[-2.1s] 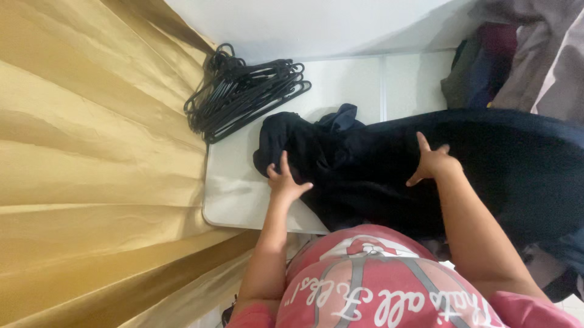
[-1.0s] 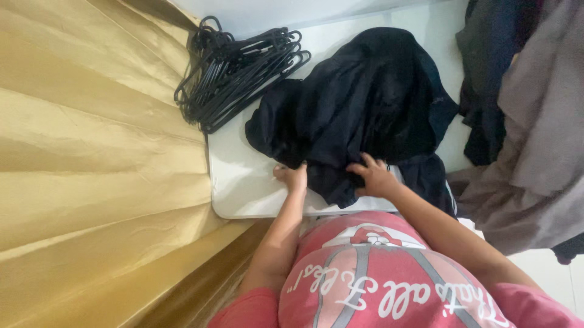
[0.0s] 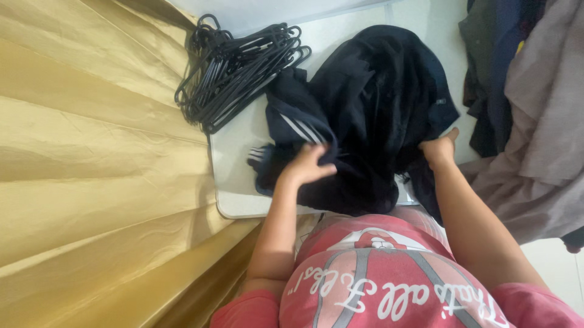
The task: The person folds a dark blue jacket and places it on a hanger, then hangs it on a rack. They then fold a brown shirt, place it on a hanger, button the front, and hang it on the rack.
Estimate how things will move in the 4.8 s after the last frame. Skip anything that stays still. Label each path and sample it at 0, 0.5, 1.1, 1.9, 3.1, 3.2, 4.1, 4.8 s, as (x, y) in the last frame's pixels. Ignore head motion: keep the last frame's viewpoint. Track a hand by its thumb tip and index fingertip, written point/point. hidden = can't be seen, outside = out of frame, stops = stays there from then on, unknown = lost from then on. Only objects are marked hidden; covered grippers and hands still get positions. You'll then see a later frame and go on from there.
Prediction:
dark blue jacket with white stripes: (356, 128) (347, 129) (334, 128) (332, 137) (340, 156) (339, 156) (345, 129) (347, 120)
left hand: (334, 166)/(326, 145) (325, 166)/(312, 151) (327, 156)/(311, 144) (355, 210)/(350, 203) (336, 188)/(349, 179) (344, 193)/(356, 185) (308, 119)/(298, 115) (345, 69)/(341, 53)
right hand: (420, 145)/(453, 128) (407, 114)/(402, 105) (391, 165)/(397, 143) (388, 103)/(397, 80) (349, 133)/(355, 134) (353, 136)/(356, 140) (364, 183)/(356, 168) (380, 139)/(380, 127)

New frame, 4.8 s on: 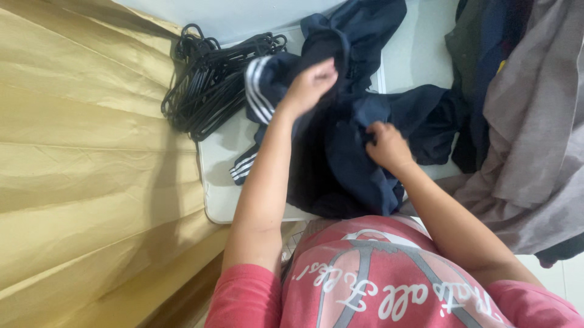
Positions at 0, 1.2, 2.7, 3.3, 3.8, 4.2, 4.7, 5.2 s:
dark blue jacket with white stripes: (338, 123) (316, 132) (328, 138) (359, 144) (351, 140) (341, 146) (328, 156) (333, 159)
left hand: (335, 73)/(332, 56) (289, 182)/(270, 171) (284, 169)/(256, 174) (216, 154)/(198, 151) (291, 150)/(288, 138) (289, 169)/(278, 151) (242, 202)/(239, 202) (265, 143)/(256, 135)
right hand: (370, 142)/(371, 130) (344, 164)/(344, 150) (371, 192)/(354, 173) (453, 170)/(438, 151) (361, 200)/(347, 195) (393, 147)/(380, 135) (427, 118)/(427, 109) (359, 106)/(355, 98)

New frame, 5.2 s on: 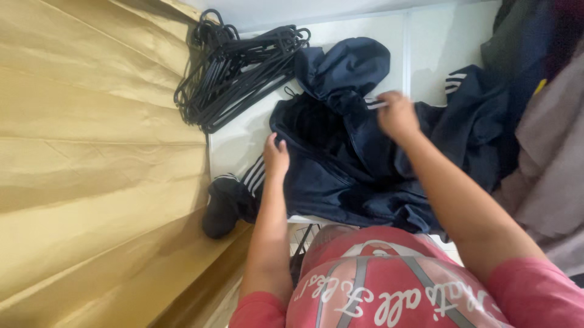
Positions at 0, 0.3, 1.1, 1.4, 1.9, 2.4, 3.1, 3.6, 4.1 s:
dark blue jacket with white stripes: (351, 159) (351, 166) (367, 128) (346, 124) (342, 143) (363, 145) (344, 135) (358, 137) (345, 140)
left hand: (283, 139)/(274, 130) (312, 128)/(307, 127) (334, 135)/(327, 111) (380, 148)/(388, 133) (363, 159)/(367, 146) (367, 105)/(356, 83) (361, 179)/(368, 146) (354, 147)/(353, 129) (357, 177)/(347, 155)
right hand: (383, 107)/(378, 98) (347, 122)/(357, 116) (458, 91)/(455, 67) (401, 160)/(406, 143) (424, 148)/(448, 120) outside (429, 174)/(438, 165) (521, 198)/(545, 176) (427, 191)/(422, 179)

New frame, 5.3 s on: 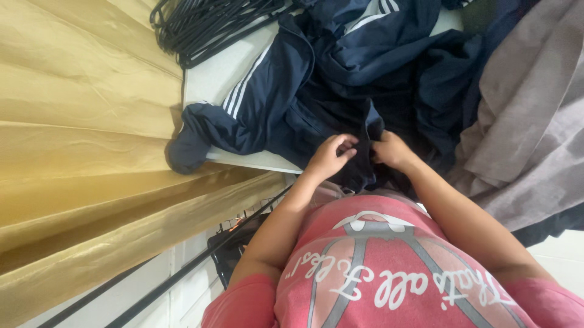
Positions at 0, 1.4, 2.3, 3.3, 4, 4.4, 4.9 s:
dark blue jacket with white stripes: (342, 100) (352, 129) (382, 66) (361, 90) (347, 111) (354, 105) (355, 96)
left hand: (357, 152)/(357, 140) (295, 113)/(282, 97) outside (255, 102)/(261, 88) (320, 82)/(307, 71) (259, 68)/(267, 66) (240, 43)/(232, 41)
right hand: (371, 145)/(369, 145) (331, 75)/(361, 43) outside (448, 101)/(449, 100) (372, 102)/(390, 84) (467, 42)/(467, 46) (413, 50)/(437, 15)

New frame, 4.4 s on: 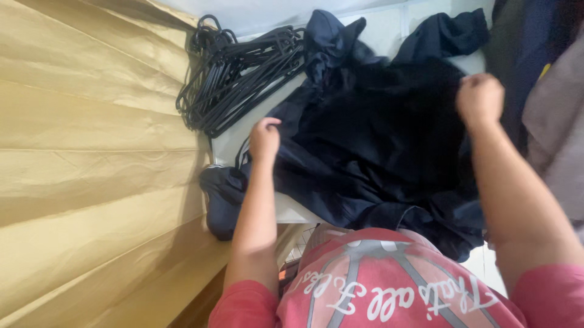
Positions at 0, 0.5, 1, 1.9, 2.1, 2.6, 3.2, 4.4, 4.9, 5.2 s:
black plastic hanger: hidden hidden (244, 71) (238, 54) (260, 50) (357, 104) (398, 94) (345, 91) stops
left hand: (271, 126)/(277, 122) (251, 106)/(244, 103) (226, 85)/(235, 89) (240, 71)/(235, 73) (262, 76)/(255, 78) (342, 124)/(337, 124) (282, 121)/(262, 117) (352, 123)/(357, 121) (353, 114)/(355, 112) (351, 113)/(356, 108)
right hand: (467, 78)/(469, 81) (414, 93)/(432, 61) (368, 118)/(372, 99) (338, 108)/(338, 95) (349, 104)/(349, 92) (373, 90)/(374, 81) (403, 72)/(405, 68) (378, 64)/(378, 58) (456, 53)/(461, 53) (450, 50)/(469, 30)

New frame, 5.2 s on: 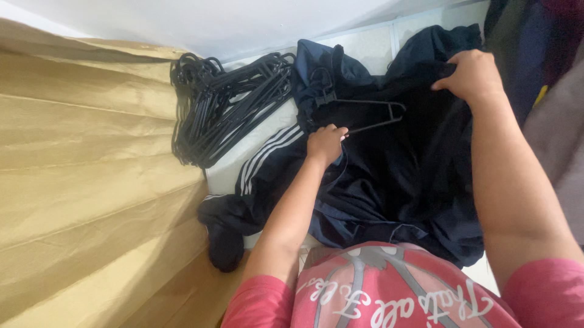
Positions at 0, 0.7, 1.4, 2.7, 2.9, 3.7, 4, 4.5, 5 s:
dark blue jacket with white stripes: (365, 164) (349, 172) (351, 175) (353, 162) (353, 164) (354, 168) (354, 149) (358, 147) (366, 169)
black plastic hanger: (334, 117) hidden hidden hidden (314, 119) (334, 119) (329, 98) (321, 86) (321, 86)
left hand: (342, 137)/(346, 131) (342, 134)/(347, 126) (332, 143)/(340, 134) (325, 145)/(332, 135) (324, 147)/(328, 139) (338, 146)/(349, 138) (332, 116)/(342, 114) (342, 112)/(331, 92) (317, 215)/(296, 205)
right hand: (435, 74)/(452, 53) (353, 141)/(349, 129) (350, 164)/(352, 152) (334, 101)/(332, 91) (331, 94)/(319, 77) (336, 75)/(345, 101) (349, 74)/(357, 69) (417, 145)/(432, 125) (491, 146)/(507, 134)

